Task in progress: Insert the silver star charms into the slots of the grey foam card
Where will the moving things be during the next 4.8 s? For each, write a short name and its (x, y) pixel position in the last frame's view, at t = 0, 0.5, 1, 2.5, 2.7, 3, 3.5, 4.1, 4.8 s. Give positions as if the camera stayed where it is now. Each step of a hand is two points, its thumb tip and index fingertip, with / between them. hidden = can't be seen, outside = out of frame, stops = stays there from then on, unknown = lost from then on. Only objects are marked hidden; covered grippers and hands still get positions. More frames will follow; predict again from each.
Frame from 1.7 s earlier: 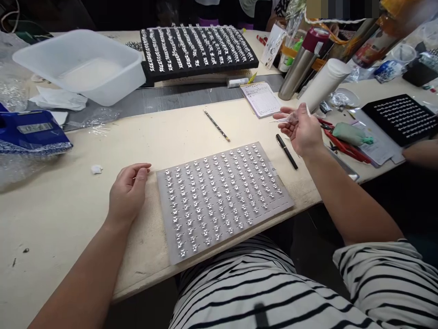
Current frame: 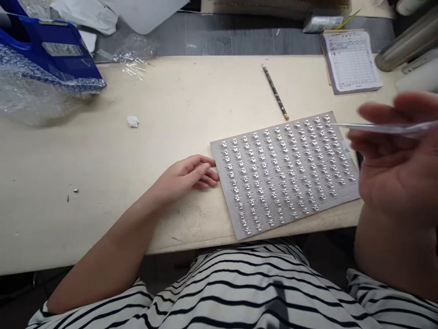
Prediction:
translucent plastic glue cone: (400, 130) (272, 128) (274, 135) (255, 145) (254, 146) (253, 146) (255, 146) (258, 150) (267, 141)
left hand: (211, 163)/(215, 166) (207, 177)/(212, 166) (227, 164)/(232, 142) (215, 158)/(214, 138) stops
right hand: outside/(382, 94) (251, 128)/(239, 115) (255, 132)/(243, 122) (237, 146)/(225, 140) (236, 147)/(224, 141) (236, 147)/(223, 142) (236, 146)/(227, 131) (238, 152)/(226, 151) (250, 142)/(236, 139)

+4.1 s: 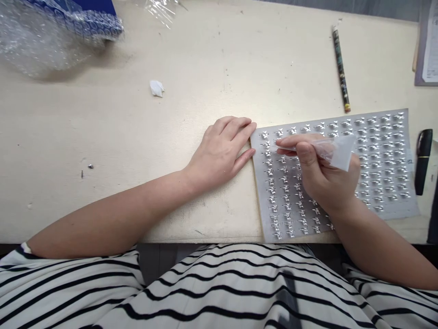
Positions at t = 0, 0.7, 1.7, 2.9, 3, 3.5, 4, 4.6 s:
translucent plastic glue cone: (328, 152) (361, 145) (348, 142) (337, 143) (336, 143) (351, 146) (343, 145) (348, 146)
right hand: (299, 149)/(281, 145) (328, 140)/(309, 134) (315, 141)/(299, 135) (307, 144)/(292, 139) (306, 143)/(291, 140) (318, 144)/(299, 141) (314, 145)/(296, 147) (317, 145)/(297, 146)

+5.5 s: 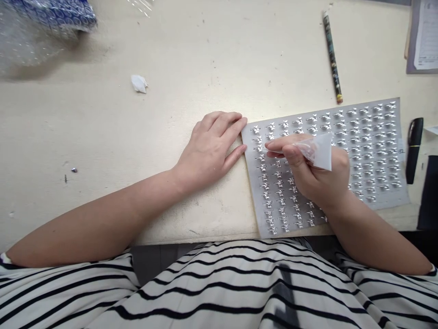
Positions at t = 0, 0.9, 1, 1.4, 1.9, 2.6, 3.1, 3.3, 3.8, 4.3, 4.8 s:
translucent plastic glue cone: (310, 150) (312, 154) (310, 154) (334, 150) (368, 204) (311, 196) (325, 204) (337, 209) (312, 199) (362, 211) (336, 185)
right hand: (282, 153)/(269, 151) (283, 156)/(272, 161) (281, 156)/(271, 161) (298, 153)/(279, 153) (311, 191)/(297, 179) (284, 186)/(273, 178) (293, 189)/(282, 178) (301, 193)/(285, 184) (285, 189)/(275, 186) (318, 187)/(305, 178) (305, 176)/(295, 169)

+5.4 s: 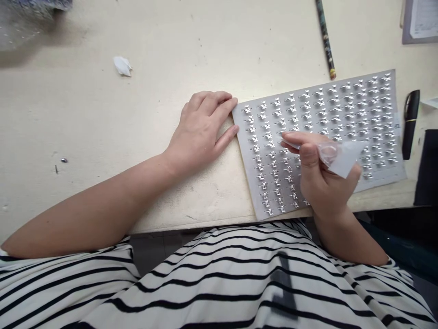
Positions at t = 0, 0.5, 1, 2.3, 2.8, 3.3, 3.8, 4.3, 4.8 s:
translucent plastic glue cone: (332, 154) (319, 151) (377, 158) (343, 131) (335, 128) (337, 128) (328, 122) (337, 120) (345, 115)
left hand: (238, 129)/(248, 98) (239, 129)/(248, 99) (236, 128)/(245, 102) (237, 129)/(245, 100) (236, 128)/(240, 102) stops
right hand: (301, 149)/(292, 138) (294, 148)/(282, 139) (324, 150)/(319, 126) (310, 133)/(302, 118) (306, 130)/(298, 111) (308, 127)/(297, 111) (303, 122)/(293, 103) (310, 117)/(298, 100) (320, 111)/(309, 97)

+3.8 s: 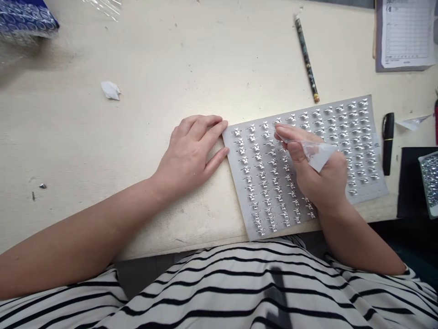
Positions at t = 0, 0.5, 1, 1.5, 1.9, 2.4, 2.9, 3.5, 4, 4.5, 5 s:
translucent plastic glue cone: (312, 152) (319, 150) (328, 144) (342, 146) (336, 148) (327, 147) (333, 149) (341, 152) (340, 152) (337, 150) (346, 152)
right hand: (290, 148)/(279, 132) (295, 144)/(284, 129) (305, 139)/(294, 125) (319, 140)/(300, 127) (313, 142)/(299, 129) (304, 141)/(294, 126) (311, 144)/(297, 134) (316, 145)/(303, 132) (316, 147)/(300, 139) (314, 147)/(299, 140) (321, 146)/(302, 145)

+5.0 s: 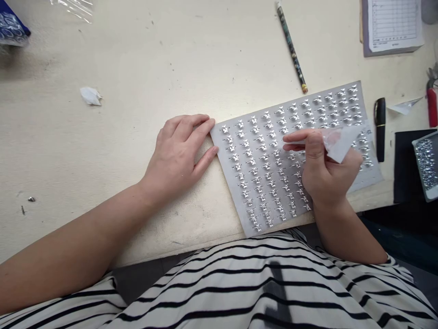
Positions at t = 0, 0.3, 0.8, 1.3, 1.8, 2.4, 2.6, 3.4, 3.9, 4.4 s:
translucent plastic glue cone: (333, 142) (323, 140) (346, 145) (311, 150) (331, 151) (370, 148) (358, 181) (319, 172) (341, 183) (323, 170)
right hand: (309, 137)/(290, 138) (301, 141)/(285, 139) (313, 142)/(294, 139) (289, 150)/(273, 147) (299, 147)/(286, 140) (326, 146)/(305, 145) (309, 170)/(300, 163) (293, 167)/(282, 161) (310, 167)/(296, 160) (300, 164)/(290, 156)

